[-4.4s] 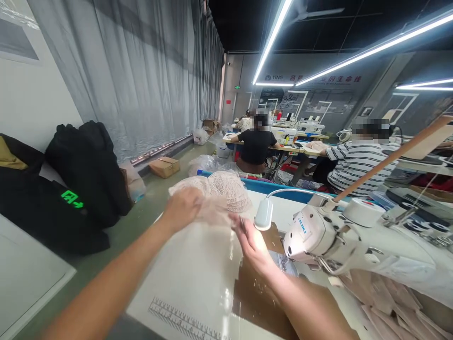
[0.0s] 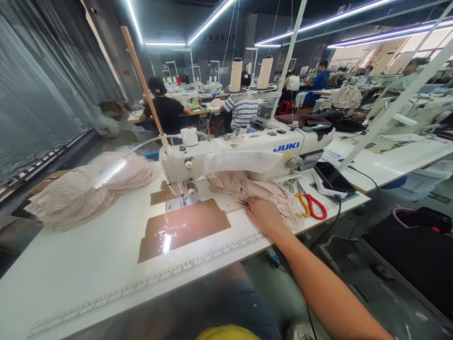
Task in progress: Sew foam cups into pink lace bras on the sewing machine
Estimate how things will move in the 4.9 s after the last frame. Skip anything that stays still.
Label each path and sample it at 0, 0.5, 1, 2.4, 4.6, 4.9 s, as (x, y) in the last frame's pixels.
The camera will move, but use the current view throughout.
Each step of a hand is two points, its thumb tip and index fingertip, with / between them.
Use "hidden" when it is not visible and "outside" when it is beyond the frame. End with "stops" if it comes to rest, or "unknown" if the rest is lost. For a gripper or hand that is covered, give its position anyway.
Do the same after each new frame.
black thread snips: (247, 205) (259, 202) (280, 190) (221, 230) (210, 228) (210, 228)
pink lace bra cup with foam pad: hidden hidden hidden (151, 293) hidden (191, 235)
pink lace bra cup with foam pad: hidden hidden hidden (80, 337) (102, 250) (60, 264)
right hand: (249, 206)/(249, 207) (248, 203)/(256, 212) (275, 191)/(278, 192) (218, 229)/(212, 227) unknown

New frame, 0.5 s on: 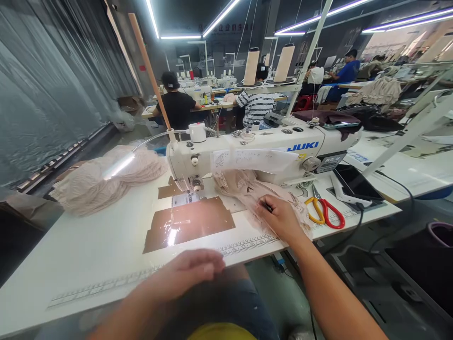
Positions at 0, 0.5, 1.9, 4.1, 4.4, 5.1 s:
black thread snips: (266, 205) (291, 193) (227, 229) (218, 226) stops
pink lace bra cup with foam pad: hidden hidden (150, 286) hidden (194, 233) (160, 319)
pink lace bra cup with foam pad: hidden hidden (85, 318) (110, 238) (75, 247) (75, 247)
left hand: (212, 271)/(222, 265) (253, 213)/(252, 197) (21, 281)/(38, 289) (119, 259)/(127, 241) (135, 278)/(136, 237) outside/(157, 269)
right hand: (255, 205)/(262, 214) (285, 194)/(289, 195) (221, 228)/(215, 226) unknown

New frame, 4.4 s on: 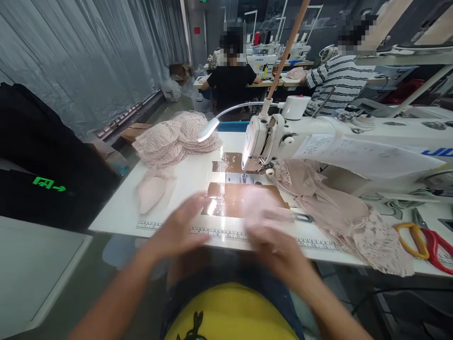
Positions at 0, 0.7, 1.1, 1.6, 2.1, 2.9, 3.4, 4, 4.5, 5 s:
pink lace bra cup with foam pad: (265, 213) (238, 276) (238, 273) (233, 268) (229, 241) (228, 258) (228, 254) (230, 255) (236, 246) (215, 216)
left hand: (205, 232)/(208, 199) (228, 284)/(233, 233) (227, 280)/(240, 265) (233, 271)/(232, 271) (231, 259)/(234, 233) (226, 261)/(229, 242) (225, 251)/(225, 245) (226, 239)/(224, 245) (234, 243)/(232, 236) (208, 193)/(205, 199)
right hand: (247, 239)/(243, 238) (233, 272)/(234, 270) (243, 261)/(236, 243) (249, 256)/(243, 271) (237, 245)/(244, 260) (231, 248)/(235, 258) (231, 241)/(238, 252) (244, 229)/(244, 233) (235, 232)/(239, 240) (248, 205)/(247, 209)

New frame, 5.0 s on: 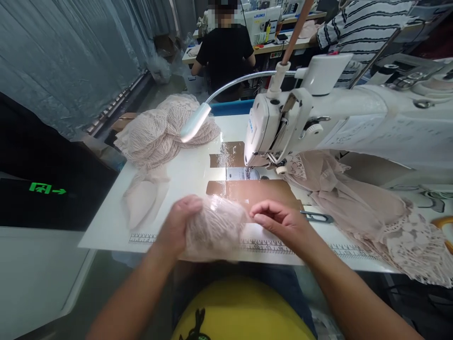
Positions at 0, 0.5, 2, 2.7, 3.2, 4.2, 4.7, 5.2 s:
pink lace bra cup with foam pad: (214, 228) (224, 187) (228, 185) (208, 187) (202, 192) (199, 188) (176, 195) (145, 204)
pink lace bra cup with foam pad: (145, 197) (145, 197) (145, 197) (145, 197) (128, 210) (283, 281) (266, 274) (252, 269)
left hand: (203, 204)/(200, 209) (250, 192)/(246, 197) (243, 179)/(249, 175) (221, 198)/(220, 175) (113, 226)/(117, 215) (206, 205)/(204, 192) unknown
right hand: (254, 215)/(253, 217) (261, 186)/(253, 189) (262, 189)/(248, 184) (259, 187)/(249, 183) (252, 191)/(247, 179) (316, 301)/(284, 261) (235, 291)/(237, 280) (254, 271)/(250, 263)

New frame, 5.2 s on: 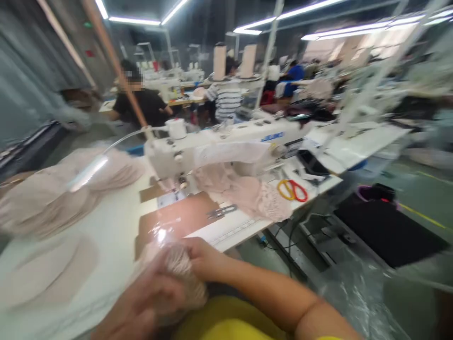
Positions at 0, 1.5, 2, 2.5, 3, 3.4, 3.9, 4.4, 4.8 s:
pink lace bra cup with foam pad: (176, 274) (174, 271) (163, 291) (170, 279) (173, 275) (173, 274) (104, 229) (156, 218) (159, 217)
left hand: (163, 303)/(170, 248) (180, 286)/(181, 254) (158, 300)/(156, 256) (167, 275)/(167, 275) (167, 265)/(173, 261) (167, 254)/(170, 263) (98, 218)/(97, 229) (180, 220)/(178, 225) (174, 208)/(179, 206)
right hand: (170, 272)/(172, 269) (177, 250)/(185, 255) (169, 277)/(170, 281) (169, 258)/(177, 264) (169, 252)/(174, 256) (169, 249)/(179, 251) (188, 209)/(190, 212) (186, 210)/(183, 217) (190, 207)/(181, 210)

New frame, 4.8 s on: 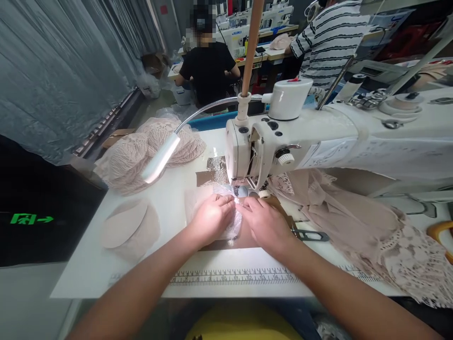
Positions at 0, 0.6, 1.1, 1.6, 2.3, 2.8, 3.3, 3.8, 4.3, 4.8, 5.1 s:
pink lace bra cup with foam pad: (214, 211) (214, 202) (211, 197) (220, 239) (231, 243) (218, 226) (211, 219) stops
left hand: (235, 209)/(239, 206) (230, 203)/(238, 196) (228, 200)/(231, 188) (216, 246)/(239, 249) (233, 221)/(239, 205) (220, 210)/(235, 202) (227, 220)/(225, 227) (220, 215)/(218, 222) (229, 234)/(236, 232) (227, 233)/(237, 232) (226, 229)/(236, 224)
right hand: (252, 212)/(239, 209) (255, 212)/(239, 204) (254, 212)/(237, 204) (249, 211)/(238, 207) (252, 211)/(239, 205) (248, 209)/(239, 209) (252, 208)/(242, 208) (251, 236)/(239, 234) (254, 238)/(240, 235) (255, 234)/(241, 231) (256, 231)/(240, 226)

